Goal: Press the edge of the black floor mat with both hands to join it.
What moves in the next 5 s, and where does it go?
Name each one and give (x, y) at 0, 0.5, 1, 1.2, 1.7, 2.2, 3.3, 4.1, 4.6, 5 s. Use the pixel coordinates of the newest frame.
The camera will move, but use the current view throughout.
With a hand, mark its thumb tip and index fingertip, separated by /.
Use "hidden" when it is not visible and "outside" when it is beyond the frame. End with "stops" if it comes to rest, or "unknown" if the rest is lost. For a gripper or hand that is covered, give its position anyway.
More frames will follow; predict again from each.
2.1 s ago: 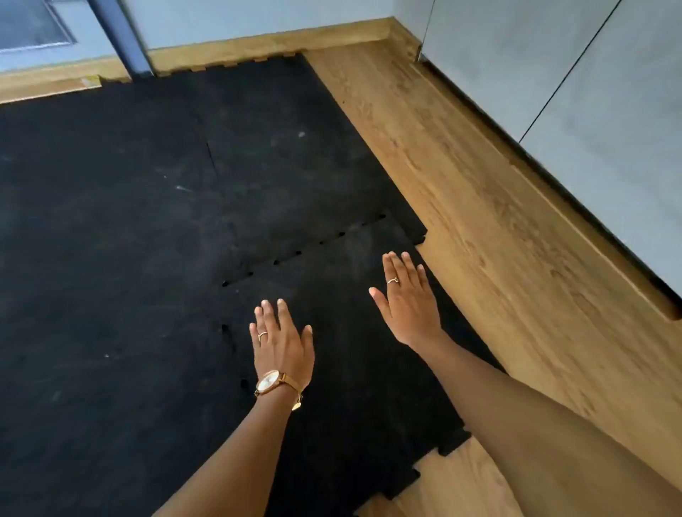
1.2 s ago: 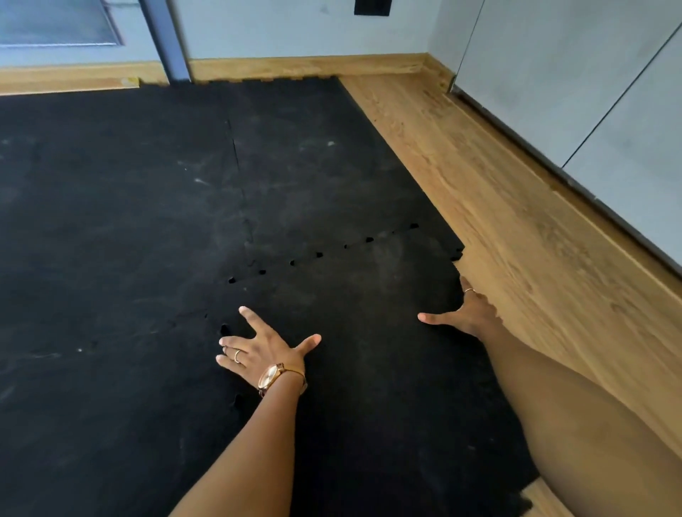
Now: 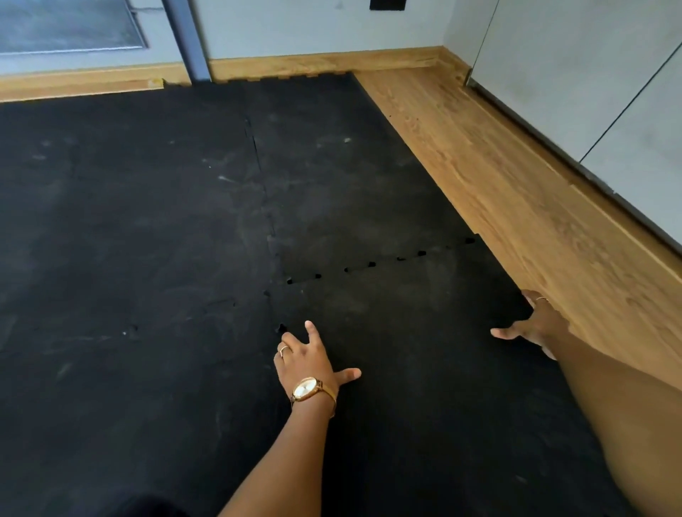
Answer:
black interlocking floor mat tile: (416, 378) (423, 380) (424, 380) (422, 381) (414, 369) (411, 361) (419, 361) (419, 360) (418, 358) (421, 364)
left hand: (361, 371)/(305, 319) (374, 385)/(317, 327) (367, 399)/(323, 328) (372, 389)/(329, 331) (403, 362)/(397, 274) (406, 362)/(398, 274) (381, 352)/(396, 273) (383, 348)/(353, 263) (374, 341)/(353, 263) (373, 340)/(347, 265)
right hand: (496, 336)/(526, 297) (505, 342)/(529, 302) (505, 339)/(534, 303) (506, 340)/(534, 306) (455, 301)/(495, 251) (456, 297)/(483, 246) (444, 303)/(450, 244) (407, 330)/(402, 260) (390, 329)/(399, 261) (385, 328)/(400, 261)

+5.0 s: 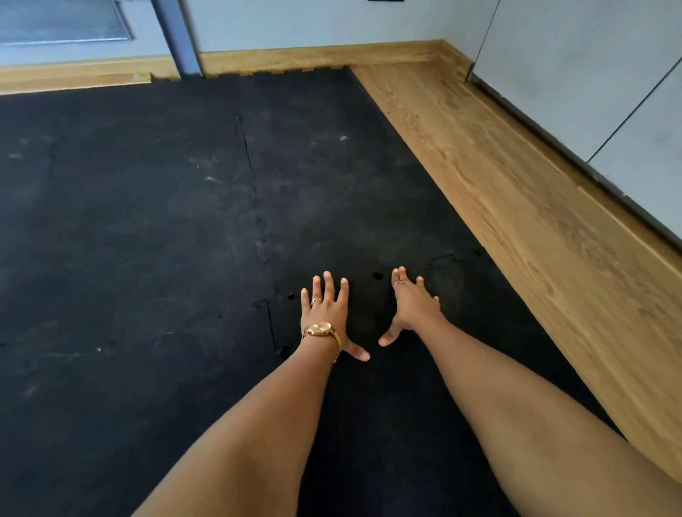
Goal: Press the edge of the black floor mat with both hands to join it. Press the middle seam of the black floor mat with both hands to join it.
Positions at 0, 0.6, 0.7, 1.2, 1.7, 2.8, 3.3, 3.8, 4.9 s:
black interlocking floor mat tile: (420, 384) (424, 392) (421, 392) (424, 395) (430, 402) (423, 403) (419, 380) (420, 374) (415, 367)
left hand: (368, 357)/(341, 275) (323, 369)/(293, 299) (318, 369)/(291, 298) (310, 360)/(286, 308) (310, 354)/(309, 290) (325, 333)/(296, 293) (329, 320)/(293, 292) (329, 320)/(302, 291) (371, 343)/(388, 275)
right hand: (381, 343)/(398, 270) (366, 371)/(385, 288) (366, 371)/(384, 289) (363, 365)/(390, 294) (393, 477)/outside (324, 415)/(356, 340) (381, 340)/(341, 280) (369, 358)/(339, 281) (413, 343)/(400, 266)

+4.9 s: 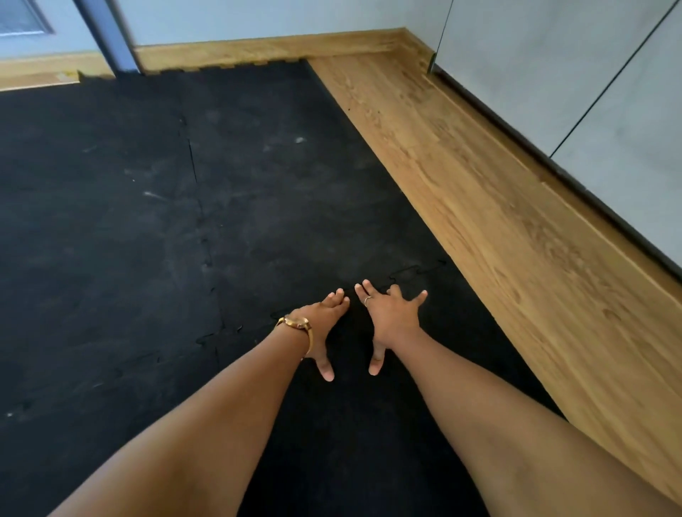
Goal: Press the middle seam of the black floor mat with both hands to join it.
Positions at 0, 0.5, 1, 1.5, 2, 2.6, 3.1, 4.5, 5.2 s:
black interlocking floor mat tile: (378, 397) (391, 423) (390, 418) (403, 431) (400, 447) (393, 442) (390, 457) (390, 456) (391, 472)
left hand: (330, 376)/(347, 295) (244, 390)/(243, 326) (237, 390)/(236, 335) (226, 398)/(234, 339) (224, 397)/(233, 338) outside/(229, 419) outside/(228, 425) outside/(228, 377) outside/(262, 428)
right hand: (376, 371)/(361, 284) (290, 431)/(314, 339) (284, 435)/(313, 339) (247, 469)/(302, 362) (247, 475)/(303, 394) outside/(306, 456) outside/(303, 474) outside/(275, 489) outside/(368, 492)

